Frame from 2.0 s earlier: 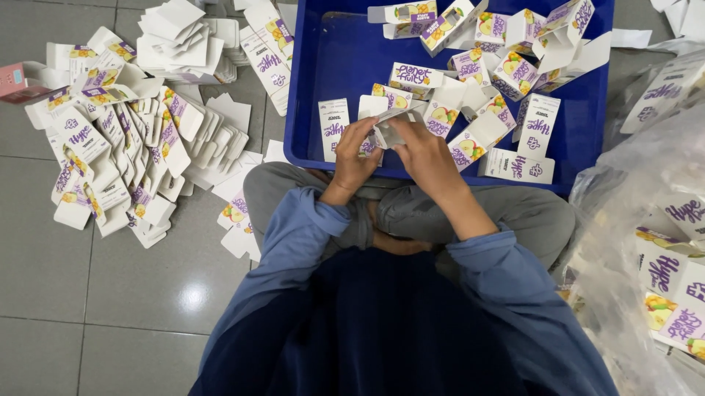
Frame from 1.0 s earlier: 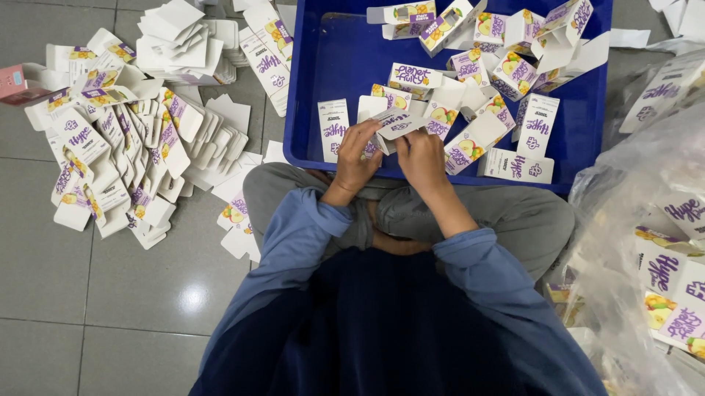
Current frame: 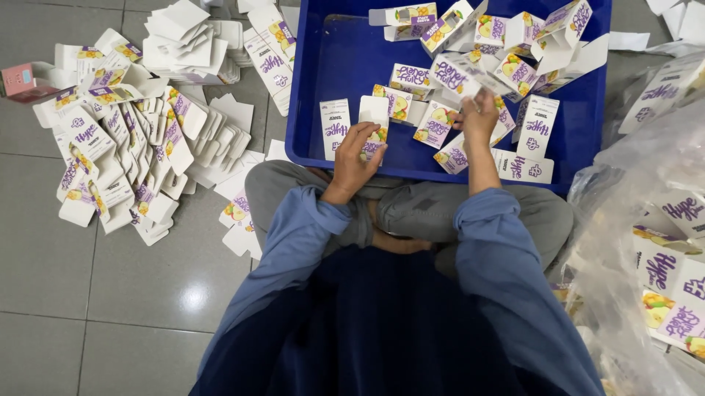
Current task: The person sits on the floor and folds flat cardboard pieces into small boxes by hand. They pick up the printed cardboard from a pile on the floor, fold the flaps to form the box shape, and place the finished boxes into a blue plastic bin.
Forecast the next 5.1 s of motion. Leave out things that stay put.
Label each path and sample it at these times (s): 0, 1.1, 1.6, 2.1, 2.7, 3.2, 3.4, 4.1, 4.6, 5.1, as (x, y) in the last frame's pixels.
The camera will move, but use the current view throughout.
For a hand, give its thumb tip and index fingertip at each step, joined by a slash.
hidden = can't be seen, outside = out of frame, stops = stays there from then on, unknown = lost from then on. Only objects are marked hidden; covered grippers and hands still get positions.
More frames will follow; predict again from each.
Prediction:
white and purple printed carton: (456, 79) (479, 57) stops
white and purple printed carton: (239, 219) (242, 213) (236, 209) (220, 202) (339, 106) (419, 152) (424, 137) (410, 128) (405, 154) (400, 159)
left hand: (384, 146)/(380, 125) (260, 237)/(234, 215) (230, 220)/(227, 223) (195, 211)/(197, 209) (303, 133)/(303, 133) (384, 153)/(390, 154) (371, 141)/(367, 130) (404, 131)/(386, 87) (400, 154)/(400, 124) (396, 152)/(396, 127)
right hand: (470, 98)/(479, 90) (413, 152)/(415, 141) (413, 151)/(415, 140) (412, 151)/(414, 141) (390, 158)/(392, 125) (418, 171)/(421, 132) (415, 161)/(428, 123) (420, 122)/(435, 88) (416, 141)/(420, 130) (413, 144)/(419, 132)

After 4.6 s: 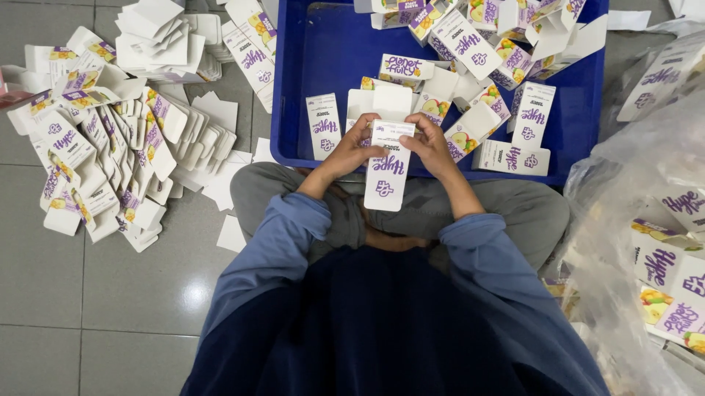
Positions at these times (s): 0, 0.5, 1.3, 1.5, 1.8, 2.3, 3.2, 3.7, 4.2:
white and purple printed carton: (389, 152) (384, 157) (381, 151) (386, 149) (385, 149) (380, 149) (394, 137) (404, 128) (402, 130)
small white cardboard insert: (231, 234) (231, 234) (231, 234) (231, 234) (231, 234) (231, 234) (231, 234) (233, 233) (204, 236)
left hand: (384, 152)/(383, 121) (380, 150)/(379, 124) (396, 173)/(371, 110) (395, 177)/(376, 109) (393, 178)/(374, 109) (389, 175)/(363, 104) (330, 171)/(313, 138) (252, 253)/(220, 233) (217, 243)/(187, 237)
right hand: (400, 138)/(404, 126) (397, 141)/(403, 128) (403, 128)/(404, 122) (409, 123)/(408, 118) (406, 125)/(400, 113) (392, 139)/(392, 116) (410, 123)/(411, 111) (422, 117)/(415, 117) (421, 120)/(415, 116)

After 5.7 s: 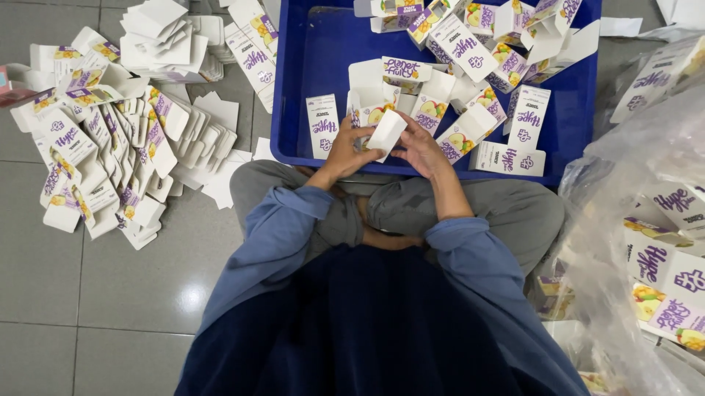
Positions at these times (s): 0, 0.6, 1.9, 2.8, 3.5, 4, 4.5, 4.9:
white and purple printed carton: (370, 105) (387, 122) (375, 119) (374, 120) (372, 120) (361, 100) (374, 114) (386, 125)
small white cardboard insert: (387, 133) (438, 104) (390, 118) hidden hidden hidden hidden hidden
left hand: (382, 155)/(381, 133) (380, 155)/(379, 152) (372, 141)/(368, 108) (363, 138)/(369, 111) (369, 138)/(363, 113) (369, 131)/(350, 106) (375, 133)/(368, 123) (376, 152)/(370, 111)
right hand: (400, 132)/(394, 111) (460, 104)/(460, 84) (394, 125)/(393, 97) (391, 122)/(382, 122) (378, 121)/(376, 110) (424, 111)/(423, 93) (387, 142)/(396, 116) (387, 152)/(394, 124)

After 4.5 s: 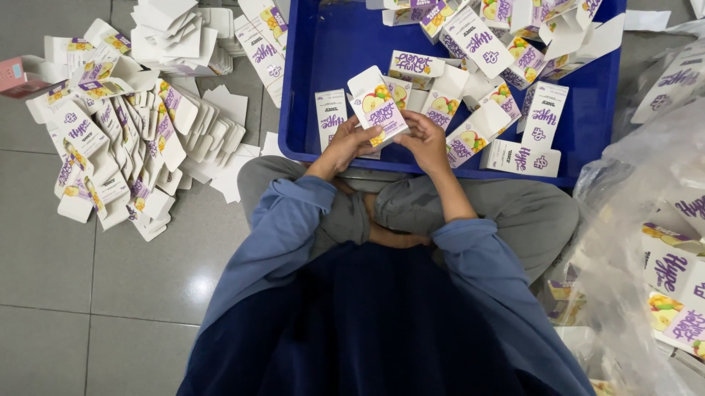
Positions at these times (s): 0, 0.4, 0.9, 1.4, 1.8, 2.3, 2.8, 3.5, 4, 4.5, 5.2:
white and purple printed carton: (379, 109) (391, 120) (463, 77) stops
white and purple printed carton: (169, 137) (169, 137) (169, 137) (169, 137) (164, 128) (325, 134) (382, 120) (387, 130) (383, 154) stops
left hand: (380, 128)/(373, 118) (381, 148)/(374, 106) (363, 135)/(353, 108) (202, 158)/(168, 136) (178, 154)/(179, 139) (294, 124)/(295, 115) (387, 151)/(366, 99) (382, 131)/(361, 90) (376, 146)/(377, 118) (381, 142)/(381, 118) (397, 168)/(376, 110)
right hand: (392, 138)/(402, 111) (392, 147)/(400, 118) (432, 106)/(432, 104) (404, 129)/(405, 117) (406, 130)/(406, 120) (355, 172)/(391, 96) (370, 155)/(396, 126) (403, 128)/(410, 109) (401, 135)/(400, 130) (398, 137)/(400, 134) (407, 127)/(405, 118)

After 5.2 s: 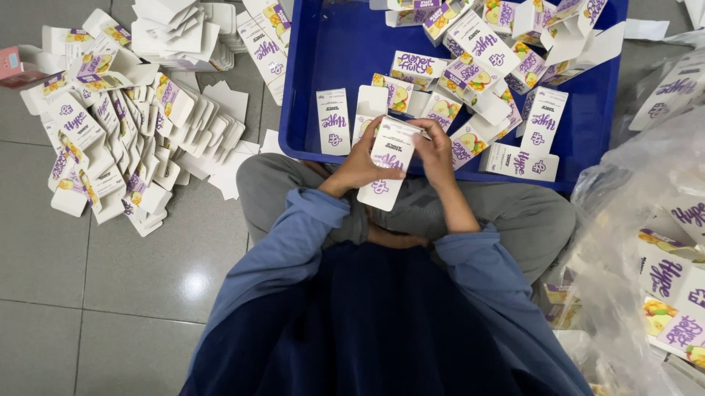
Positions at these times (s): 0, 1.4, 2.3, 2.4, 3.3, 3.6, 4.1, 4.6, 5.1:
white and purple printed carton: (389, 161) (393, 165) (391, 159) (389, 160) (390, 161) (391, 162) (441, 130) stops
flat white cardboard piece: (232, 164) (232, 164) (232, 164) (232, 164) (232, 164) (232, 164) (237, 165) (240, 166) (172, 170)
left hand: (404, 174)/(384, 115) (404, 176)/(397, 122) (405, 163)/(391, 111) (404, 164)/(390, 112) (403, 159)/(387, 110) (398, 156)/(385, 115) (270, 149)/(249, 128) (256, 182)/(227, 175) (163, 177)/(152, 178)
right hand: (415, 133)/(413, 124) (423, 135)/(419, 127) (411, 135)/(413, 118) (409, 135)/(411, 119) (406, 139)/(411, 124) (406, 137)/(410, 121) (468, 119)/(454, 117) stops

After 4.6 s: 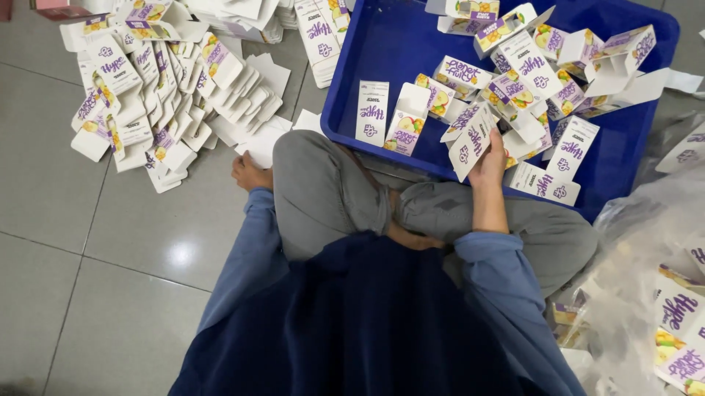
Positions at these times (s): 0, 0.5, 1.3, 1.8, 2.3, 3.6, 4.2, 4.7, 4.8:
white and purple printed carton: (470, 137) (470, 139) (463, 149) (425, 98) (430, 95) (177, 186) (308, 89) (418, 88) (448, 92)
flat white cardboard piece: (262, 144) (204, 134) (453, 177) (443, 132) (447, 130) (289, 76) (293, 108) stops
small white cardboard insert: hidden hidden hidden hidden hidden (258, 243) (258, 243) (258, 235) (224, 210)
left hand: (275, 162)/(248, 150) (195, 139)/(184, 139) (449, 174)/(452, 166) (424, 116)/(427, 127) (431, 127)/(430, 124) (216, 206)/(152, 209) (262, 175)/(229, 142) (246, 237)/(242, 234) (219, 214)/(211, 210)
right hand: (499, 127)/(487, 123) (499, 127)/(488, 126) (491, 122)/(452, 121) (459, 136)/(459, 128) (456, 137)/(468, 123) (300, 77)/(295, 38) (300, 110)/(313, 74) (394, 120)/(417, 91) (411, 126)/(449, 97)

